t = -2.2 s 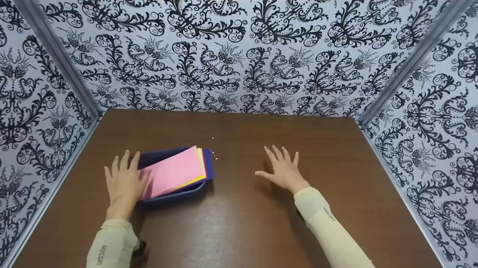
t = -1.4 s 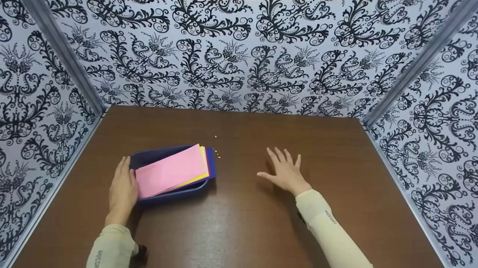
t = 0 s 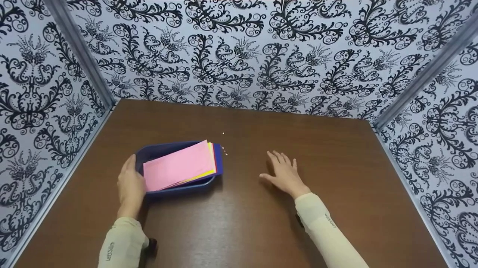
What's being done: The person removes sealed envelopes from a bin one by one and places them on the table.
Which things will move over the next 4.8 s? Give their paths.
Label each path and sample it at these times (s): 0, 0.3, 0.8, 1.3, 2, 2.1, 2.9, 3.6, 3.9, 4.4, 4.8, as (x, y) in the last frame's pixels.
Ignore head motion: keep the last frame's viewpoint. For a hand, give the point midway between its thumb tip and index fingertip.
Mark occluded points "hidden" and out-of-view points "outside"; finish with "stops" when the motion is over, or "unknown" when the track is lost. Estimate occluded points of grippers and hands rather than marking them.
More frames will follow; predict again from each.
right hand: (266, 165) (264, 165) (261, 163) (255, 162) (249, 159) (247, 158) (236, 153) (227, 154) (223, 154) (218, 156) (217, 158)

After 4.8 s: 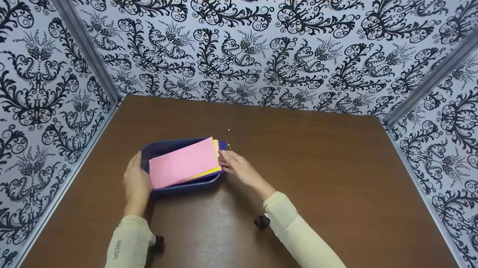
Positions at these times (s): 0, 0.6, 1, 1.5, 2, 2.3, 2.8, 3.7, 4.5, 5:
pink envelope: (184, 163) (184, 163) (183, 164) (183, 164) (181, 163) (181, 164) (182, 162) (187, 162) (198, 150) (207, 143)
right hand: (222, 156) (221, 156) (221, 156) (217, 158) (211, 161) (210, 162) (211, 163) (220, 160) (234, 154) (244, 150)

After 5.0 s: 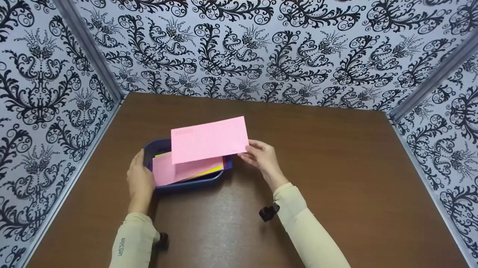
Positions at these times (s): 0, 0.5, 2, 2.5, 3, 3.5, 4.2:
pink envelope: (210, 140) (221, 133) (238, 130) (246, 125) (254, 124) (261, 127) (263, 130)
right hand: (247, 146) (257, 143) (272, 143) (281, 139) (287, 136) (292, 138) (293, 139)

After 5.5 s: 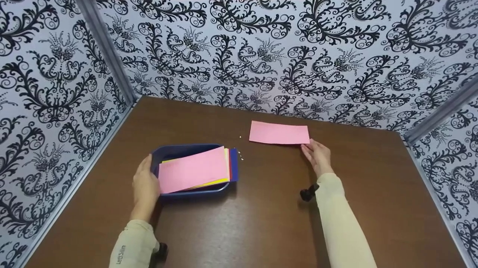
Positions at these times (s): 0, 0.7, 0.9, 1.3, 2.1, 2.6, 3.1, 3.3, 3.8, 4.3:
right hand: (312, 142) (322, 147) (323, 147) unknown

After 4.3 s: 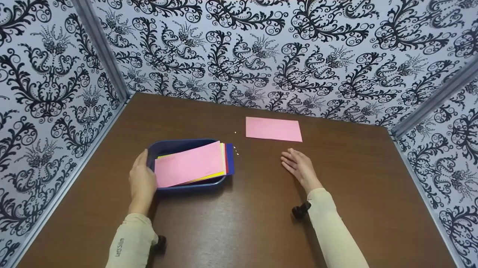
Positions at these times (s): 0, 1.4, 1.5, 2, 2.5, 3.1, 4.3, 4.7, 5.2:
right hand: (292, 152) (289, 153) (288, 153) (285, 152) (283, 151) (277, 149) (266, 149) (261, 149) (258, 149)

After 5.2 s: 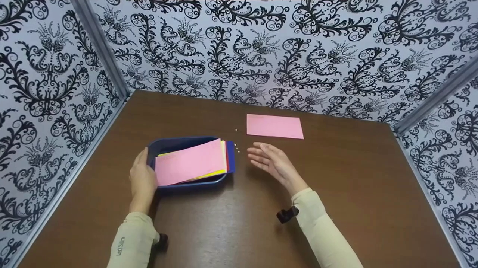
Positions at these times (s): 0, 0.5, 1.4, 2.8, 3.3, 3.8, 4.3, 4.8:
right hand: (259, 147) (252, 148) (236, 152) (228, 156) (227, 156) (227, 156) (224, 157) (219, 161)

